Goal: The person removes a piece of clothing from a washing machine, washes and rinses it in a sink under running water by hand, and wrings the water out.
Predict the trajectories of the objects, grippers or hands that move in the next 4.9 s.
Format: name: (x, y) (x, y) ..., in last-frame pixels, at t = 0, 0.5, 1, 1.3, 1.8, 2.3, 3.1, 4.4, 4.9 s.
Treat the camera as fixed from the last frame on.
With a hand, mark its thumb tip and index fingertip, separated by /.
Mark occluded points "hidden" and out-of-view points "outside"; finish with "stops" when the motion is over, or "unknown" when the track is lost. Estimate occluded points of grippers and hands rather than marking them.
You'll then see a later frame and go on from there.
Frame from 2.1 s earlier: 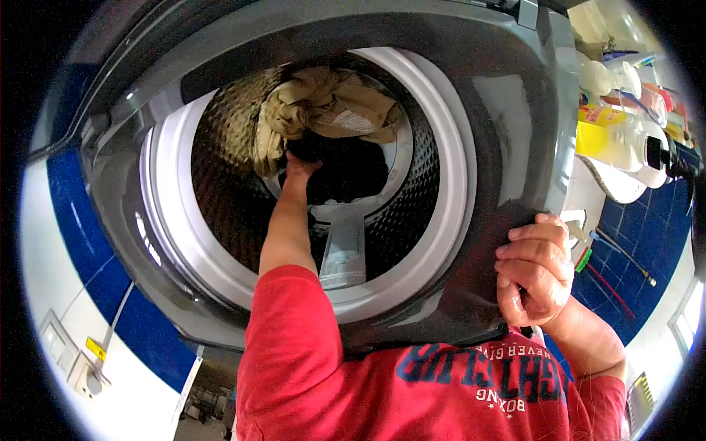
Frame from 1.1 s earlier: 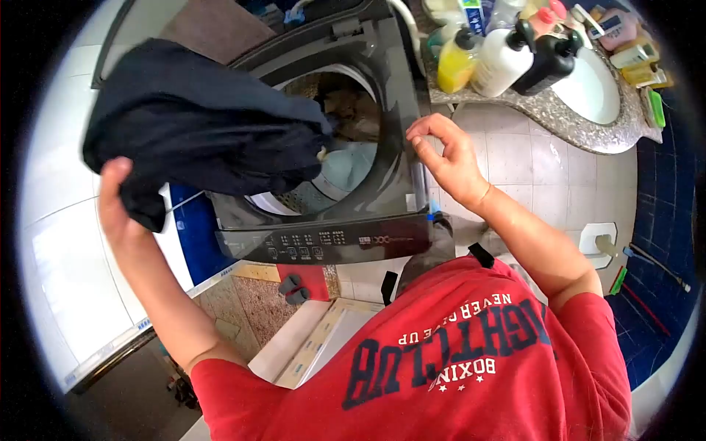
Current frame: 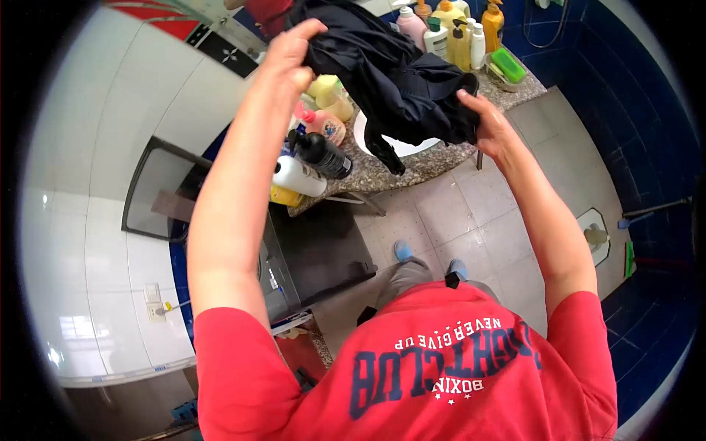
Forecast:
black garment: (392, 79) (406, 116) (406, 115) (408, 124) (414, 132) (409, 107) stops
left hand: (326, 26)/(328, 23) (387, 124)/(377, 104) (412, 141)/(404, 117) (415, 132)/(402, 127) (403, 138)/(393, 132) (387, 117)/(388, 106) (396, 126)/(392, 122) (398, 138)/(403, 127) (402, 129)/(397, 130)
right hand: (462, 88)/(448, 89) (433, 119)/(431, 104) (413, 127)/(412, 112) (416, 133)/(417, 128) (428, 127)/(431, 125) (423, 93)/(426, 94) (432, 105)/(436, 101) (418, 72)/(422, 70) (429, 82)/(433, 79)

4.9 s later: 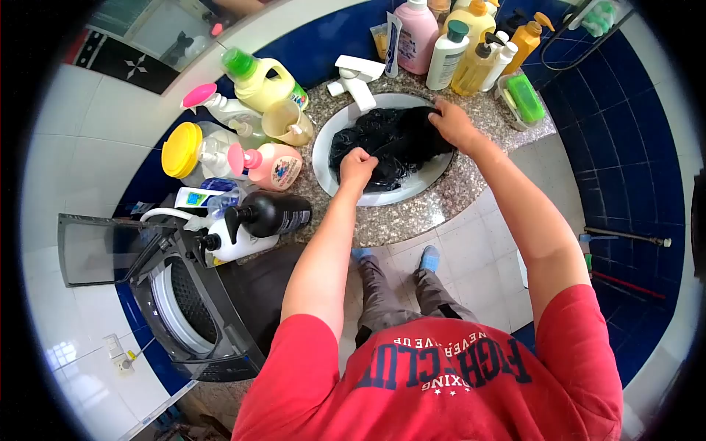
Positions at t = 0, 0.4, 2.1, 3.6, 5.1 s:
black garment: (392, 143) (394, 89) (314, 42) (400, 53) hidden
left hand: (377, 162)/(371, 163) (340, 44)/(324, 50) (360, 219)/(357, 207) (374, 172)/(354, 143) unknown
right hand: (428, 111)/(433, 104) outside unknown

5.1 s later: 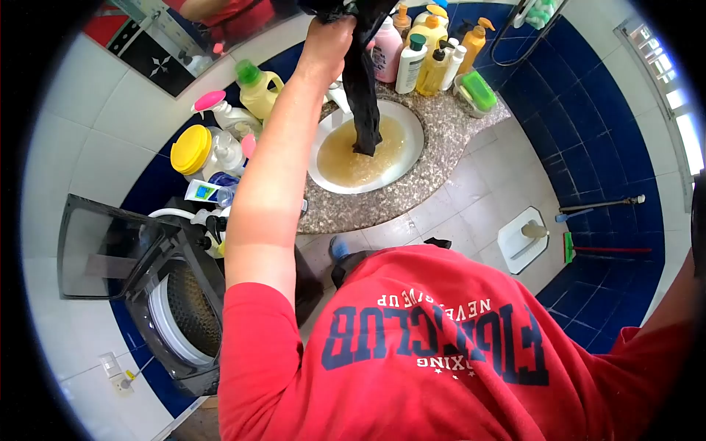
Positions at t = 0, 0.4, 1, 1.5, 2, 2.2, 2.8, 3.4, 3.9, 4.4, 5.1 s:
black garment: hidden (439, 61) (410, 119) (425, 98) (423, 95) (422, 93) (420, 100) (413, 113) (404, 118) (411, 122) (404, 124)

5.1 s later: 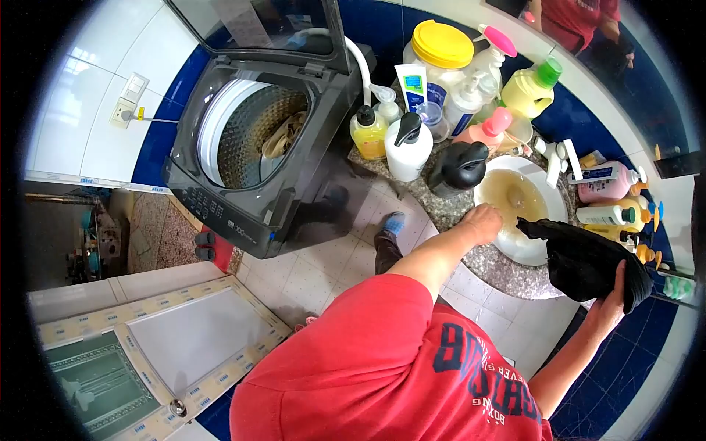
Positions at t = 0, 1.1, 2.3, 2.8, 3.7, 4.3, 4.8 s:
black garment: (582, 261) (591, 270) hidden (592, 271) (597, 283) (596, 293) (606, 287)
left hand: (492, 224)/(493, 224) (493, 222)/(492, 224) (494, 223)/(492, 224) (495, 224)/(493, 225) (581, 170)/(582, 170) (549, 186)/(549, 193) (549, 192)/(548, 198)

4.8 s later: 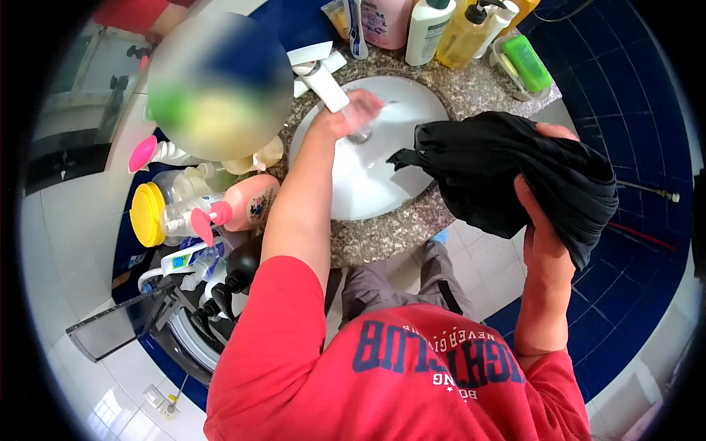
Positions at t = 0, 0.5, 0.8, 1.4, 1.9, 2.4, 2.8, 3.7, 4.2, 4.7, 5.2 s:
black garment: (507, 176) (513, 180) (505, 178) (494, 182) (496, 178) (500, 180) (485, 175) (350, 142) (346, 149) (367, 141) (361, 160)
left hand: (360, 96)/(369, 101) (358, 94)/(363, 104) (348, 91)/(356, 95) (378, 161)/(373, 137) (372, 161)/(367, 134) (365, 157)/(366, 135) (371, 155)/(365, 138) (346, 205)/(344, 189) (348, 206)/(346, 194) stops
right hand: (511, 176)/(540, 132) (521, 175)/(551, 132) (512, 175)/(544, 125) (494, 184)/(521, 135) (496, 181)/(519, 131) (500, 183)/(523, 132) (483, 166)/(504, 115) (345, 160)/(344, 129) (341, 145)/(344, 130) (384, 126)/(385, 110) (396, 160)/(390, 141)

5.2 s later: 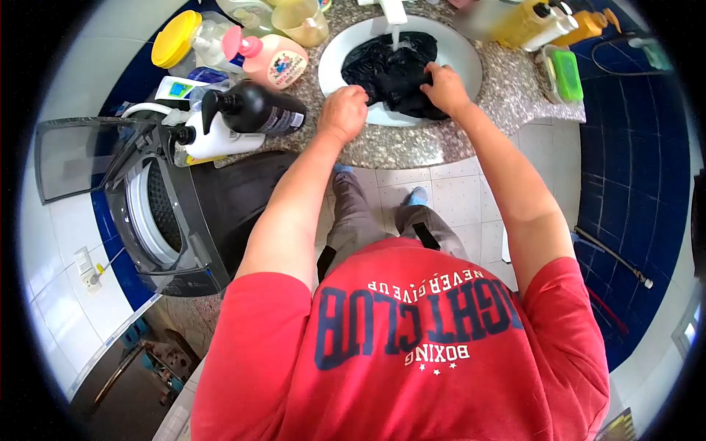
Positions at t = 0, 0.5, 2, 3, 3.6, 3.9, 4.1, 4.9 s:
black garment: (392, 75) (399, 77) (421, 24) outside (399, 68) (399, 67) (402, 70) (400, 63)
left hand: (363, 103)/(364, 100) (363, 103)/(364, 100) outside unknown
right hand: (422, 88)/(425, 72) (436, 97)/(444, 81) (460, 43)/(463, 24) unknown

